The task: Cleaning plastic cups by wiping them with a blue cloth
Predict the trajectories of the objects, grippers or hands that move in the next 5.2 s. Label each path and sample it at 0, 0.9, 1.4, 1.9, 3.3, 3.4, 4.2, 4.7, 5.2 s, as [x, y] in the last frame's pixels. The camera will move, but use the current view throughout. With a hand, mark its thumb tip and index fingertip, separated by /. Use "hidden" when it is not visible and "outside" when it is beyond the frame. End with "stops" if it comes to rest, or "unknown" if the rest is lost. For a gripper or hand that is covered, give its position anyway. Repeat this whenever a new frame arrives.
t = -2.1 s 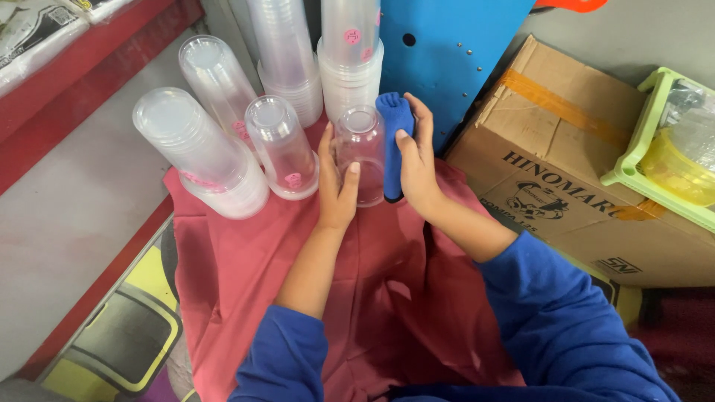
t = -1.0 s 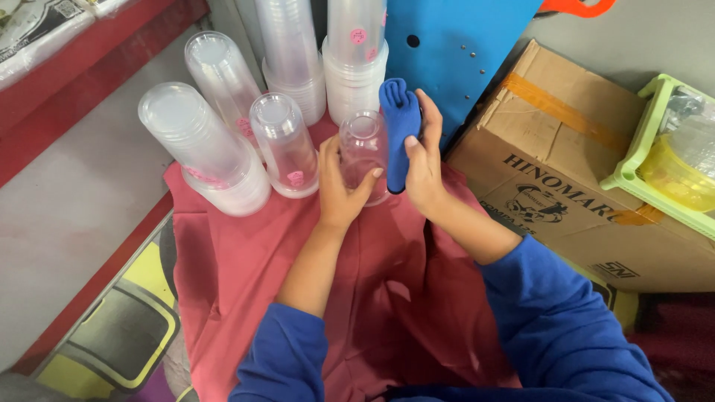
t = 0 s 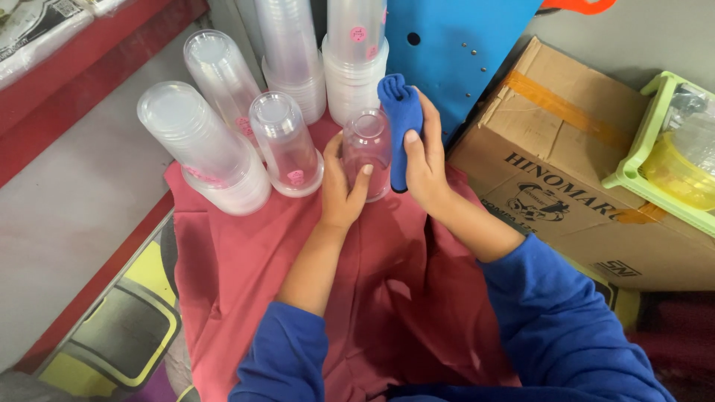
blue cloth with black trim: [401, 126] [394, 122] [357, 119] [368, 115] [381, 117] [379, 119] [383, 122] [389, 117] [387, 122]
clear plastic cup: [368, 154] [366, 153] [365, 164] [367, 161] [373, 164] stops
left hand: [369, 165]/[341, 132] [384, 168]/[343, 127] [385, 169]/[343, 127] [380, 170]/[344, 131] [389, 177]/[352, 137] stops
right hand: [412, 130]/[415, 91] [405, 113]/[399, 77] [358, 128]/[350, 99] [365, 115]/[352, 85] [376, 127]/[352, 91] [375, 129]/[354, 93] [368, 129]/[347, 95] [379, 107]/[365, 77] [380, 129]/[353, 88]

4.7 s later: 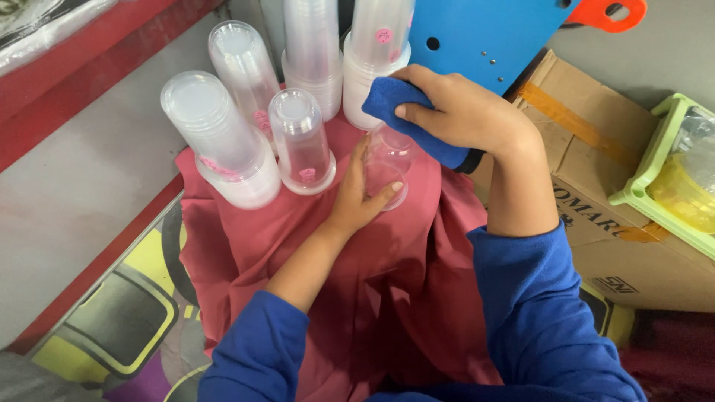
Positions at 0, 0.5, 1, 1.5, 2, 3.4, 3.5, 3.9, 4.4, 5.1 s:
blue cloth with black trim: [411, 121] [409, 126] [408, 123] [402, 124] [404, 120] [370, 123] [375, 124] [400, 113] [387, 101] [400, 141]
clear plastic cup: [388, 166] [388, 170] [387, 174] [388, 172] [392, 168] [389, 175] [388, 174] [393, 166] [379, 159] [369, 156]
left hand: [398, 183]/[368, 136] [400, 185]/[370, 136] [399, 186]/[368, 140] [404, 185]/[373, 137] [390, 177]/[369, 132] [397, 183]/[373, 138] [397, 183]/[374, 139] [399, 183]/[379, 137] [379, 169]/[360, 137] [366, 157]/[357, 128]
right hand: [402, 110]/[390, 79] [402, 132]/[376, 90] [403, 141]/[382, 80] [382, 129]/[373, 95] [383, 101]/[388, 93] [372, 134]/[371, 95] [371, 129]/[367, 96] [396, 97]/[409, 93] [376, 80]/[373, 62] [402, 133]/[404, 107]

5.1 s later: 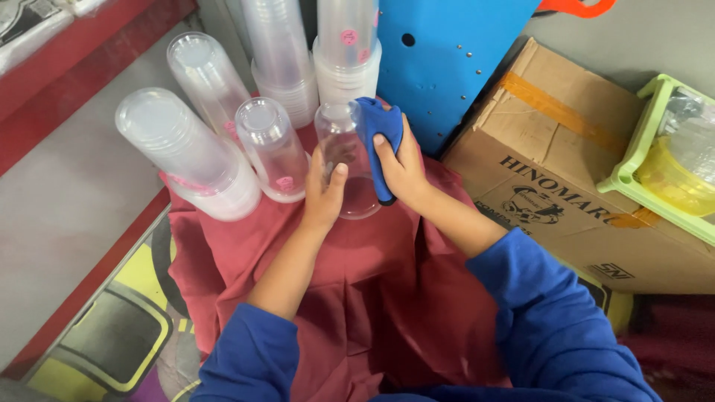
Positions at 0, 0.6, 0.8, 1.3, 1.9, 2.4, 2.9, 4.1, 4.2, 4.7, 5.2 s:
blue cloth with black trim: [378, 143] [364, 148] [386, 143] [374, 148] [395, 136] [402, 136] [388, 190] [337, 179] stops
clear plastic cup: [347, 160] [338, 163] [350, 166] [341, 167] [355, 169] [364, 177] [328, 181] [209, 92] [204, 101] [245, 122] [251, 125]
left hand: [345, 161]/[334, 131] [343, 165]/[333, 135] [353, 173]/[345, 137] [358, 176]/[339, 151] [346, 165]/[340, 143] [368, 200]/[361, 147] [346, 224]/[301, 134] [277, 223]/[230, 174] [282, 224]/[236, 173] [289, 213]/[238, 158] [264, 232]/[222, 154]
right hand: [378, 135]/[379, 108] [363, 151]/[376, 113] [379, 128]/[378, 100] [373, 150]/[386, 111] [399, 128]/[406, 100] [401, 123]/[414, 97] [358, 161]/[368, 144] [273, 140]/[290, 80] [272, 148]/[282, 93] [285, 168]/[305, 113] [285, 186]/[305, 126]

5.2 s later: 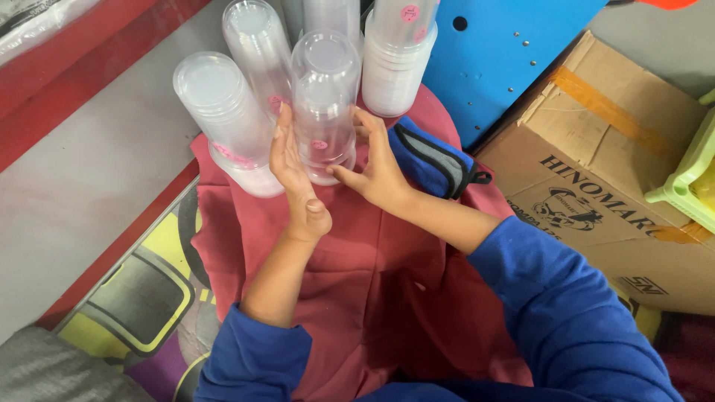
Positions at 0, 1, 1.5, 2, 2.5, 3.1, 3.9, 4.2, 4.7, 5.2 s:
clear plastic cup: [325, 98] [315, 124] [315, 127] [318, 124] [327, 125] stops
clear plastic cup: hidden hidden hidden hidden hidden hidden outside outside outside [414, 74]
left hand: [313, 213]/[276, 128] [314, 213]/[282, 140] [319, 212]/[294, 142] [334, 208]/[301, 138] [352, 216]/[318, 145] [366, 218]/[345, 159] outside outside outside unknown
right hand: [328, 168]/[355, 107] [335, 169]/[344, 119] [336, 171]/[342, 122] [336, 169]/[342, 118] [351, 161]/[357, 113] [389, 60]/[441, 10] [409, 44]/[436, 4] [405, 55]/[435, 11] [400, 62]/[433, 17] [395, 74]/[446, 21]

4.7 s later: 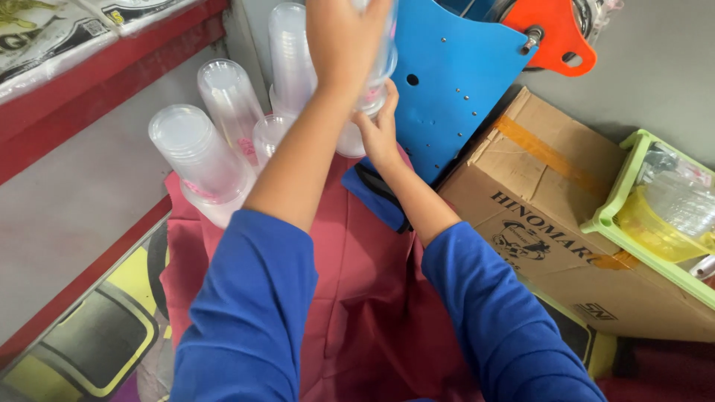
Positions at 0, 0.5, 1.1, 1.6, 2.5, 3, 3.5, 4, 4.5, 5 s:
blue cloth with black trim: [375, 194] [375, 194] [377, 194] [379, 176] [374, 192] [383, 199] [376, 207] [373, 200] [369, 196] [352, 193]
clear plastic cup: [378, 33] [357, 126] [337, 215] [348, 205] [344, 209] [348, 220] [349, 223] [349, 212] [351, 214] [343, 210]
right hand: [354, 113]/[382, 78] [351, 123]/[393, 81] [374, 189]/[363, 150] [388, 188]/[383, 143] [395, 171]/[388, 173] [414, 155]/[400, 179] [384, 164]/[373, 184] [404, 166]/[397, 174] [392, 159]/[396, 166] [384, 185]/[364, 162]

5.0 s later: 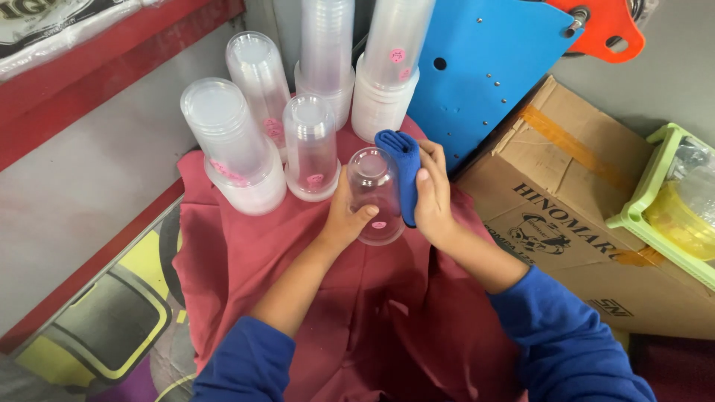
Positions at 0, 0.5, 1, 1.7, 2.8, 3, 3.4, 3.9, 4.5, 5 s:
blue cloth with black trim: [403, 173] [414, 171] [390, 165] [379, 150] [414, 172] [412, 170] [416, 169] [411, 171] [419, 168] [420, 168]
clear plastic cup: [374, 194] [383, 200] [380, 205] [380, 198] [387, 187] [384, 185] [383, 188] [377, 189] [383, 192] [389, 189]
left hand: [381, 205]/[370, 166] [397, 221]/[378, 173] [404, 214]/[371, 164] [407, 214]/[370, 161] [393, 205]/[372, 157] [405, 218]/[365, 162] [402, 217]/[375, 165] [388, 208]/[365, 171] [393, 216]/[368, 173] [394, 214]/[381, 162]
right hand: [426, 168]/[403, 144] [429, 190]/[429, 142] [374, 192]/[375, 147] [374, 167]/[375, 136] [431, 170]/[416, 138] [424, 164]/[406, 135] [430, 172]/[429, 136] [419, 176]/[424, 139] [426, 173]/[434, 135] [431, 163]/[433, 130]

